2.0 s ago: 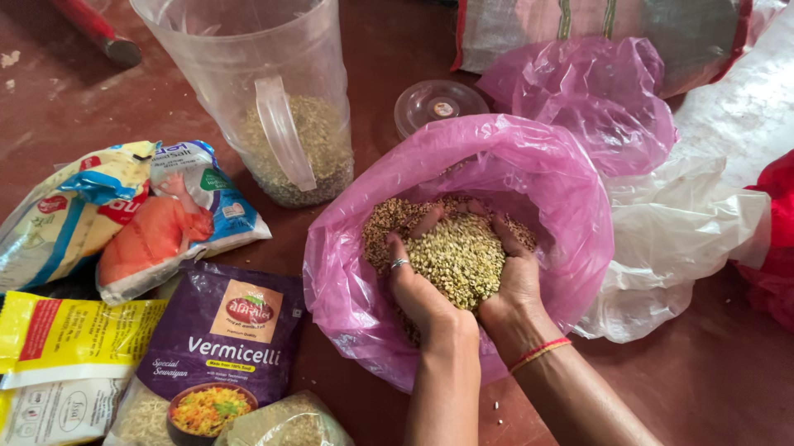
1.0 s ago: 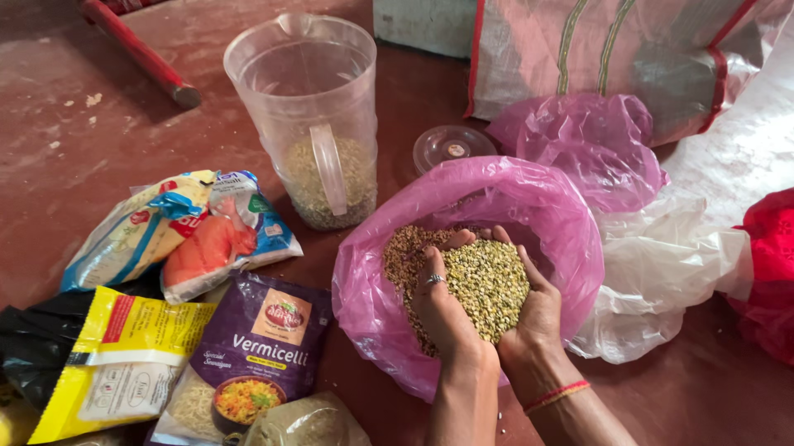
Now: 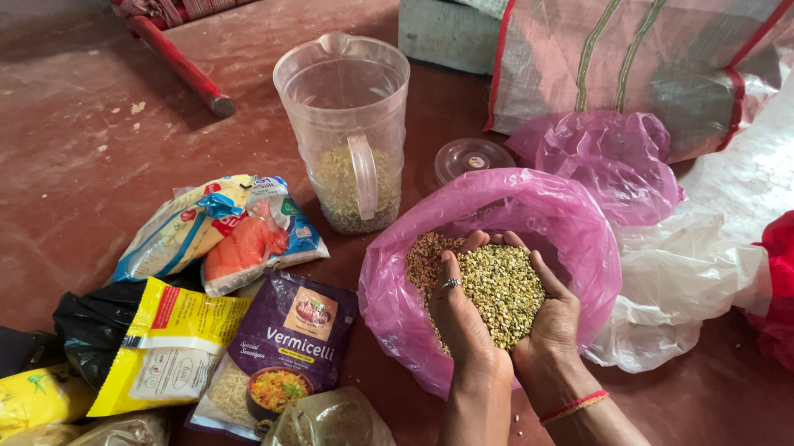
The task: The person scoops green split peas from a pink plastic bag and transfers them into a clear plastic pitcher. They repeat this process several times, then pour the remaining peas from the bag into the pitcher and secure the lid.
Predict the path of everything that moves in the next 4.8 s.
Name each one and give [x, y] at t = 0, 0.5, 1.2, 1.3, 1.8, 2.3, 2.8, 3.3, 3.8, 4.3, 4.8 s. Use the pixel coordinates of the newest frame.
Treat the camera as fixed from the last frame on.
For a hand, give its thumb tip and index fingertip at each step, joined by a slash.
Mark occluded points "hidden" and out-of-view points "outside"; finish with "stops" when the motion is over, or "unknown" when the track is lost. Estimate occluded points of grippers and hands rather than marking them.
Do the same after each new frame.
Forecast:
pink plastic bag of split peas: [491, 275] [491, 275] [491, 275] [491, 275] [491, 275] [491, 275] [491, 275] [491, 275] [484, 272] [483, 256] [487, 250]
green split peas: [500, 291] [503, 273] outside outside [339, 38] [479, 234] stops
left hand: [442, 254]/[478, 238] [439, 238]/[476, 220] outside outside [311, 82]/[333, 62] [295, 8]/outside [431, 65]/[464, 96] [467, 264]/[460, 245] [431, 305]/[424, 252] [424, 301]/[409, 235] [432, 253]/[462, 227]
right hand: [538, 252]/[509, 237] [542, 231]/[511, 213] outside outside [353, 22]/[347, 25] [378, 15]/[361, 4] [531, 100]/[510, 96] [479, 269]/[465, 240] [464, 364]/[455, 294] [501, 315]/[477, 288] [530, 344]/[483, 240]

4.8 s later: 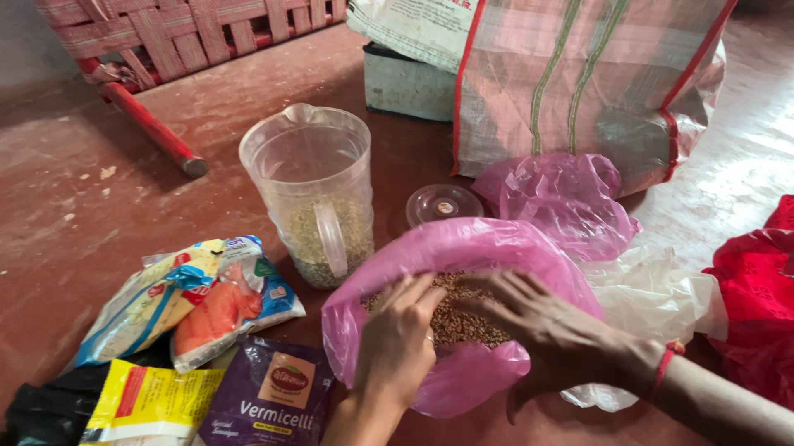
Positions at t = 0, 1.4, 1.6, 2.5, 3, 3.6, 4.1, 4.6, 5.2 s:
pink plastic bag of split peas: [459, 312] [452, 321] [447, 322] [454, 341] [445, 356] stops
green split peas: [457, 316] [457, 316] [457, 316] [457, 316] [457, 316] [457, 316] [424, 343] [440, 348] [446, 364]
left hand: [408, 313]/[436, 283] [412, 307]/[410, 256] [423, 284]/[403, 246] [439, 419]/[389, 292] [409, 289]/[408, 261] [380, 323]/[398, 302] [383, 330]/[408, 307] [387, 342]/[419, 307] [387, 342]/[422, 315]
right hand: [512, 403]/[456, 300] [455, 313]/[429, 280] [446, 278]/[437, 233] [471, 424]/[462, 296] [427, 289]/[412, 275] [434, 306]/[416, 299] [457, 314]/[442, 305] [471, 305]/[454, 303] [480, 314]/[454, 302]

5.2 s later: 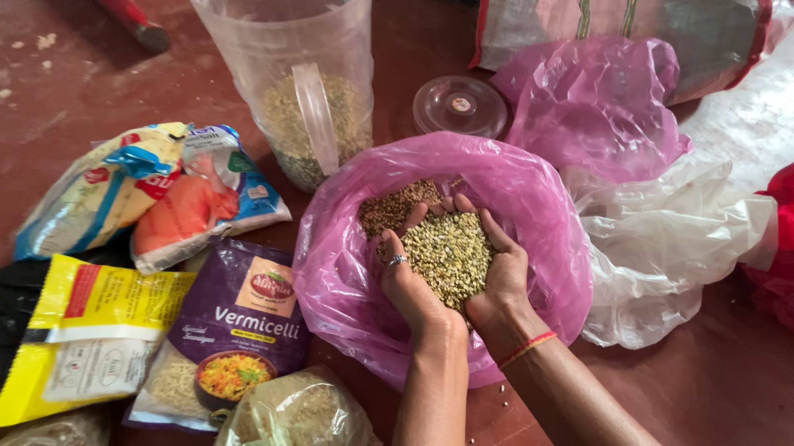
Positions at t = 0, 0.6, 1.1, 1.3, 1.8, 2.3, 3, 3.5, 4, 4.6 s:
green split peas: [447, 255] [452, 265] [454, 176] [445, 60] outside outside [446, 265] stops
left hand: [381, 235]/[421, 209] [389, 238]/[429, 209] [352, 146]/[407, 107] [323, 30]/outside outside outside outside [397, 161]/[420, 157] [409, 116]/[432, 171] [377, 189]/[360, 165]
right hand: [487, 212]/[459, 198] [487, 219]/[462, 204] [503, 113]/[476, 94] [508, 2]/outside outside outside outside [458, 143]/[441, 148] [447, 163]/[431, 177] [422, 195]/[403, 146]

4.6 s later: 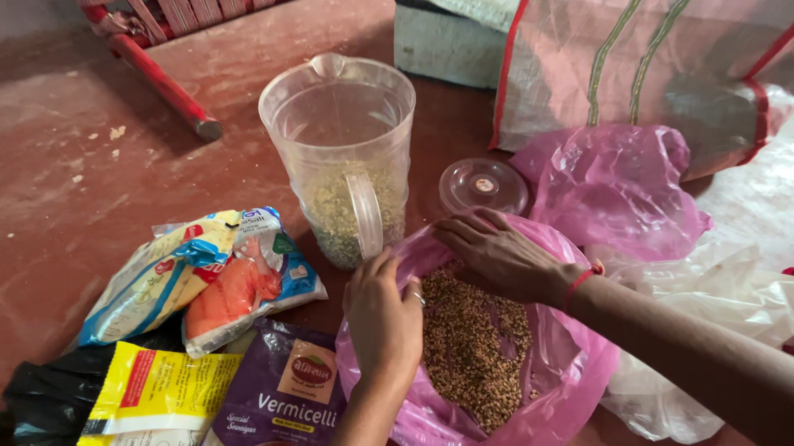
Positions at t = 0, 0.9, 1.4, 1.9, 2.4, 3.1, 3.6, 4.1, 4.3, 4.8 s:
pink plastic bag of split peas: [478, 334] [511, 357] [513, 357] [509, 353] [514, 347] [515, 345] [494, 334] [480, 342] [476, 345] [478, 338]
left hand: [411, 275]/[394, 251] [421, 301]/[434, 272] [413, 360]/[361, 333] [407, 337]/[402, 329] [434, 325]/[446, 276] [434, 333]/[456, 305] [456, 330]/[446, 268] [475, 393]/[416, 274] [456, 418]/[418, 288] [457, 348]/[452, 315]
right hand: [454, 278]/[434, 232] [501, 243]/[496, 226] [489, 296]/[458, 222] [448, 288]/[430, 285] [477, 289]/[461, 258] [495, 301]/[471, 273] [526, 339]/[496, 267] [547, 387]/[504, 255] [532, 405]/[501, 271] [506, 304]/[495, 285]

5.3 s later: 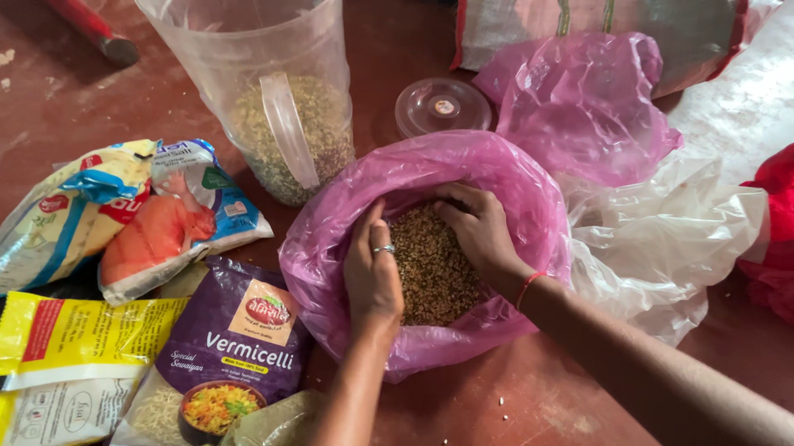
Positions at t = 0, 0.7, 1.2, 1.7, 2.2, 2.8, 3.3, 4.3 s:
green split peas: [432, 266] [430, 265] [434, 274] [447, 272] [458, 271] [471, 180] outside outside
left hand: [376, 220]/[378, 198] [383, 240]/[402, 220] [366, 255]/[417, 225] [385, 244]/[427, 220] [388, 238]/[440, 215] [371, 127]/[438, 106] outside outside
right hand: [440, 207]/[431, 190] [436, 233]/[420, 222] [467, 224]/[449, 225] [482, 220]/[459, 215] [498, 217]/[473, 213] [516, 119]/[487, 109] outside outside

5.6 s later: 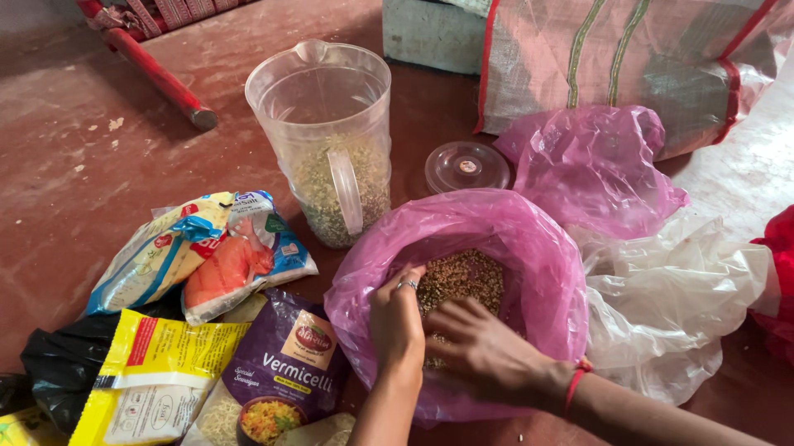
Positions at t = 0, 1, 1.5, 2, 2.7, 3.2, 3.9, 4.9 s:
green split peas: [459, 287] [459, 287] [444, 288] [468, 315] [443, 192] [327, 4] hidden hidden
left hand: [414, 272]/[420, 263] [385, 269]/[402, 258] [420, 274]/[444, 256] [410, 292]/[463, 294] [381, 183]/[445, 183] [274, 50]/[310, 22] [287, 84]/[318, 70] [287, 89]/[318, 83]
right hand: [440, 376]/[429, 351] [454, 290]/[437, 275] [476, 283]/[465, 265] [503, 279]/[492, 280] [503, 157]/[493, 170] [378, 12]/[369, 20] [307, 62]/[310, 83] [305, 77]/[309, 86]

